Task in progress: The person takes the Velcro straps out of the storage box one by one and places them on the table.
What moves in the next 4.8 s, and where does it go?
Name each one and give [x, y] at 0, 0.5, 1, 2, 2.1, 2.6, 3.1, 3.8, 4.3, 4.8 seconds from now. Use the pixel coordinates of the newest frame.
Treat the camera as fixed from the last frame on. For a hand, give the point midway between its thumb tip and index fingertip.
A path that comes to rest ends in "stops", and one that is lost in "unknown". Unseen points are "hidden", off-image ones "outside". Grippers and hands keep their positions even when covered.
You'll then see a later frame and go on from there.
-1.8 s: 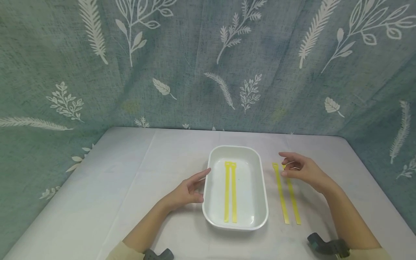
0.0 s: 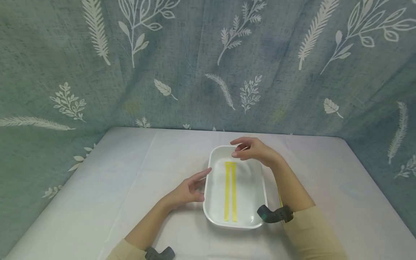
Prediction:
yellow Velcro strap: [227, 191] [227, 191] [220, 191] [218, 192] [218, 192] [219, 187] [216, 182] [229, 175] [231, 175] [238, 167]
right hand: [224, 150] [219, 161] [216, 167] [212, 168] [212, 168] [212, 166] [210, 159] [213, 153] [213, 155] [220, 149]

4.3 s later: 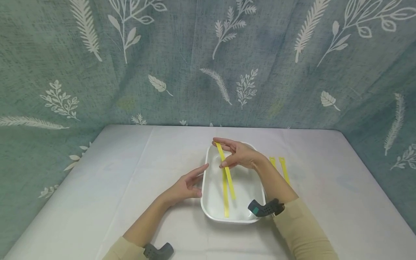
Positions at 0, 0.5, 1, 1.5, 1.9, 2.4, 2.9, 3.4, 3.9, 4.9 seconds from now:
yellow Velcro strap: [228, 171] [234, 164] [248, 157] [270, 156] [286, 164] [303, 180] [301, 189] [299, 184] stops
right hand: [210, 152] [217, 145] [234, 140] [257, 141] [271, 146] [288, 158] [287, 170] [286, 169] [285, 174] [280, 167]

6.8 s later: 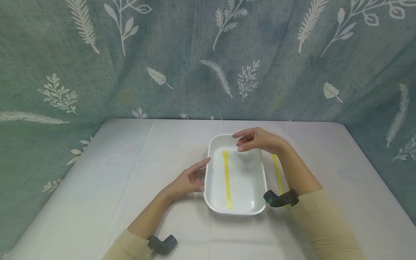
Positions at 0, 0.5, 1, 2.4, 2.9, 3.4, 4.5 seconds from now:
yellow Velcro strap: [228, 180] [228, 180] [228, 181] [221, 180] [220, 174] [224, 166] [227, 153]
right hand: [228, 143] [216, 151] [217, 159] [210, 162] [208, 154] [207, 143] [214, 134]

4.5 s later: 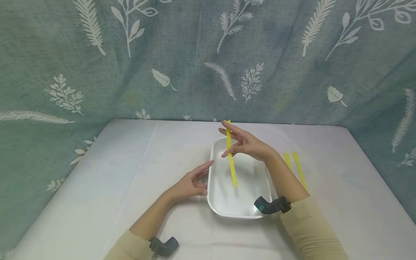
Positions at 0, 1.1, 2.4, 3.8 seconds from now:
yellow Velcro strap: [231, 155] [266, 150] [316, 175] [314, 182]
right hand: [218, 136] [253, 135] [303, 158] [301, 170]

